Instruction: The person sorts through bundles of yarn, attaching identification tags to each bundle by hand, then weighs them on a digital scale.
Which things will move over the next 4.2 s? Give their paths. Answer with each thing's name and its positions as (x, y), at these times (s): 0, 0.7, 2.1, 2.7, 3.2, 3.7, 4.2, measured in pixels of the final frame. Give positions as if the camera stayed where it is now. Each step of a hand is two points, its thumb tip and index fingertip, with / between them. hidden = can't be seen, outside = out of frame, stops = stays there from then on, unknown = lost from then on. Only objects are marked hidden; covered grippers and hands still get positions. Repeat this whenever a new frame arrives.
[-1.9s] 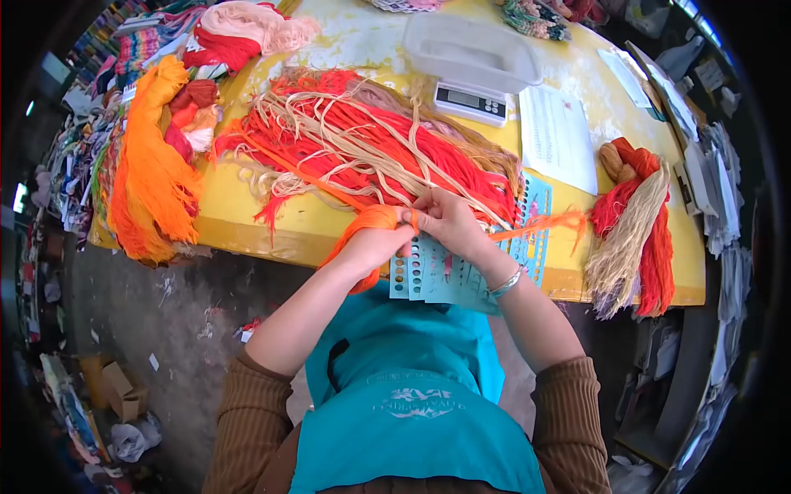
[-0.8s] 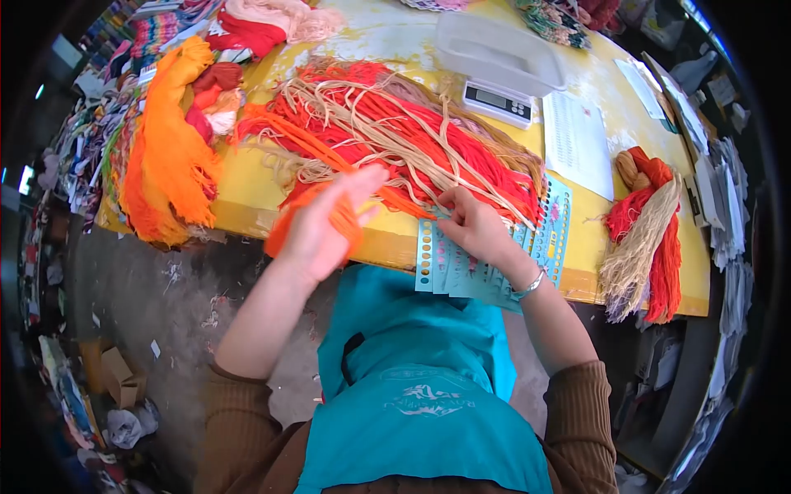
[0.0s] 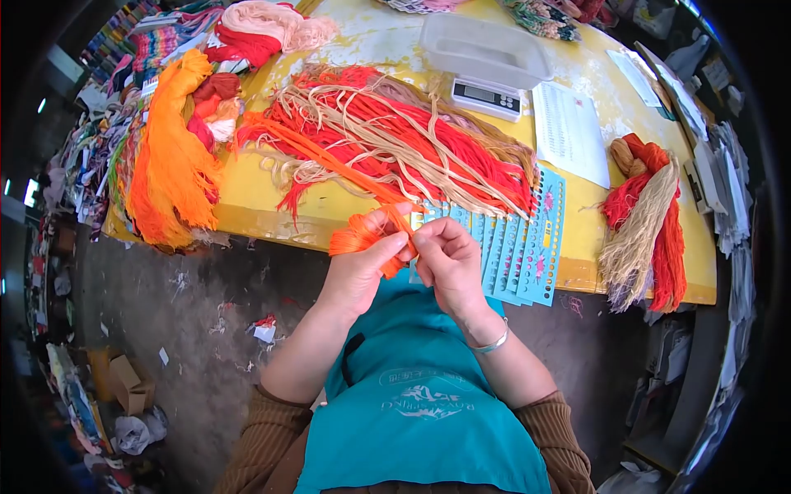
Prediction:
orange yarn skein: (367, 237) (370, 238) (373, 235) (282, 261) (242, 306) (273, 252) (387, 224)
orange yarn strand: hidden hidden hidden (428, 195) (593, 230) (573, 210) (537, 227)
left hand: (400, 236)/(408, 210) (395, 237)/(402, 214) (397, 232)/(399, 228) (189, 226)/(190, 232) (132, 294)/(132, 294) (307, 225)/(328, 200) (434, 220)/(427, 227)
right hand: (420, 236)/(420, 236) (437, 226)/(435, 228) (429, 230)/(431, 230) (505, 156)/(497, 166) (736, 165)/(732, 166) (508, 209)/(498, 179) (451, 242)/(439, 205)

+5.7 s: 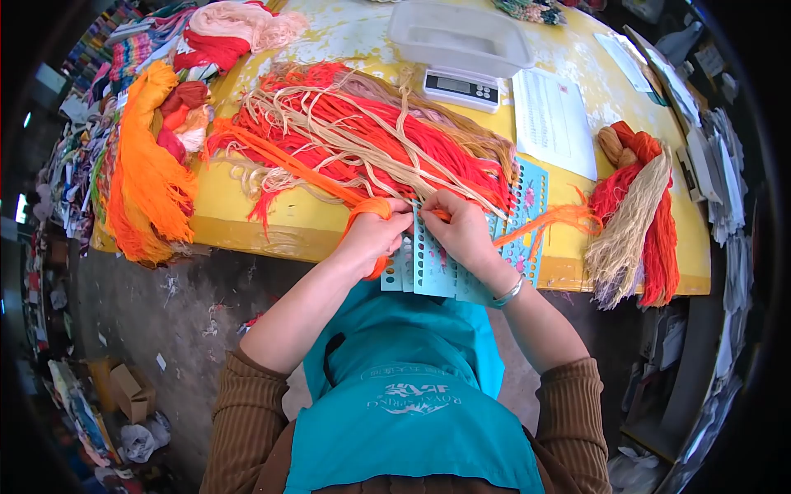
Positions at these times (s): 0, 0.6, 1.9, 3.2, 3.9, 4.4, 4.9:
orange yarn skein: (368, 215) (345, 211) (246, 219) (320, 253) (320, 250) (331, 258) (322, 252)
orange yarn strand: (525, 228) (522, 228) (316, 159) (291, 173) stops
left hand: (409, 214)/(415, 211) (393, 208)/(393, 213) (229, 111)/(225, 121) (359, 254)/(368, 228) (359, 249)/(367, 224) (327, 226)/(375, 224) (350, 239)/(373, 227)
right hand: (426, 217)/(427, 212) (415, 220)/(427, 210) (416, 231)/(425, 207) (383, 248)/(381, 250) (388, 243)/(386, 249) (375, 246)/(371, 243) (384, 249)/(387, 249)

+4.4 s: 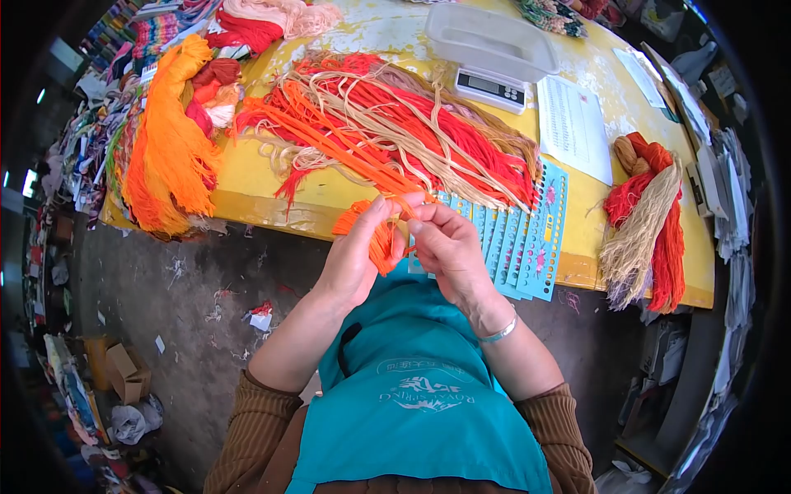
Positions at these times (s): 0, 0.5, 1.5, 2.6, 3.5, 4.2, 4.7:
orange yarn skein: (371, 230) (364, 222) (233, 285) (166, 255) (316, 180) (419, 214) (394, 211)
orange yarn strand: hidden hidden (642, 211) (533, 102) (464, 157) (605, 136) (692, 181)
left hand: (373, 196)/(414, 201) (394, 210)/(415, 202) (136, 254)/(139, 261) (81, 198)/(89, 190) (387, 149)/(412, 166) (471, 220)/(467, 234) (445, 194)/(459, 194)
right hand: (416, 220)/(411, 218) (425, 222)/(428, 224) unknown

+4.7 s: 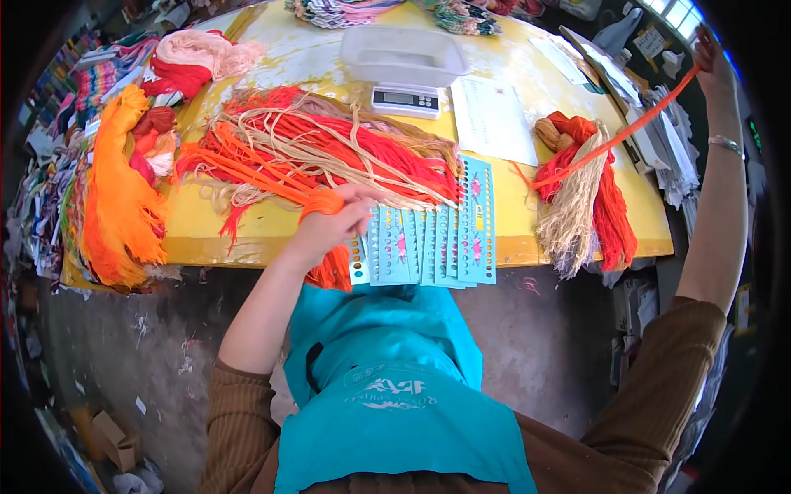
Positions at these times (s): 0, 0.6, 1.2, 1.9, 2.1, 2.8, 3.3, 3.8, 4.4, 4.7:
orange yarn skein: (325, 228) (247, 234) (334, 226) (345, 231) (330, 231) (322, 223) (345, 216) (348, 209) stops
orange yarn strand: (615, 141) (527, 196) (507, 206) (509, 212) (500, 215) (497, 217) (496, 218) (498, 219) (499, 221) (493, 223)
left hand: (368, 204)/(381, 202) (293, 202)/(303, 195) (382, 217)/(376, 220) (398, 222)/(395, 227) (380, 221)/(377, 225) (349, 200)/(367, 211) (378, 210)/(386, 211) (385, 210)/(387, 210) (383, 213)/(388, 217) (388, 209)/(388, 221)

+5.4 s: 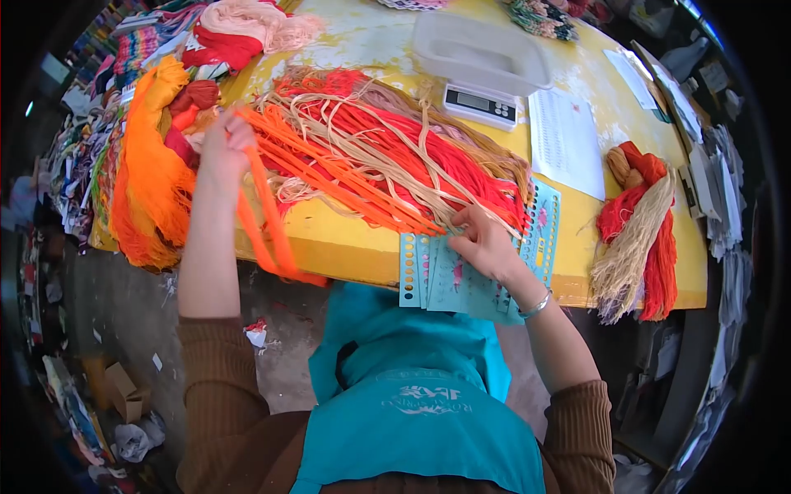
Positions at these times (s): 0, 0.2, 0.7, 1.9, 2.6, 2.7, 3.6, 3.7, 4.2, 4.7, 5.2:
orange yarn skein: (266, 222) (262, 229) (383, 273) (387, 281) (380, 270) (380, 270) (314, 276) (291, 271) (216, 326) (342, 274) (420, 250)
orange yarn strand: hidden hidden hidden hidden hidden hidden (429, 262) (479, 237) (656, 237) (585, 265) (575, 266)
left hand: (231, 105)/(232, 114) (261, 123)/(271, 128) (385, 238)/(428, 225) (396, 251)/(437, 247) (409, 280)/(419, 253) (409, 282)/(418, 254) (244, 243)/(242, 262) (187, 246)/(184, 263) (120, 302)/(122, 302) (452, 273)/(455, 270) (464, 240)/(463, 251)
right hand: (454, 243)/(460, 226) (457, 244)/(459, 226) (413, 269)/(411, 259) (404, 288)/(402, 282) (422, 283)/(424, 282) (422, 283)/(425, 281) (486, 227)/(473, 243) (567, 187)/(564, 202) (746, 199)/(743, 191) (501, 278)/(490, 231) (483, 254)/(483, 245)

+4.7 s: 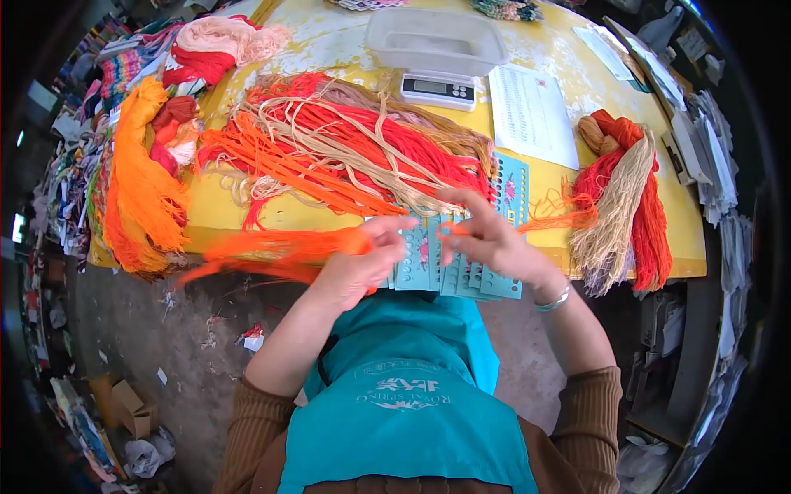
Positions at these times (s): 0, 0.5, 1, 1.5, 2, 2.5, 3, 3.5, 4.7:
orange yarn skein: (297, 251) (375, 227) (385, 228) (387, 225) (385, 215) (366, 214) (377, 218) (370, 251) (305, 235)
orange yarn strand: (544, 222) (541, 229) (541, 230) (543, 230) (543, 228) (536, 229) (531, 228) (510, 225) (299, 163)
left hand: (401, 242)/(407, 241) (418, 214)/(420, 226) (429, 225)/(432, 223) (432, 240)/(426, 218) (428, 221)/(431, 218) (404, 213)/(406, 218) (423, 216)/(430, 226) (410, 206)/(394, 213) (361, 209)/(378, 219)
right hand: (454, 244)/(438, 199) (440, 225)/(439, 217) (446, 215)/(446, 213) (453, 209)/(452, 204) (442, 220)/(445, 215) (435, 224)/(442, 216) (428, 212)/(442, 209) (432, 215)/(440, 209) unknown

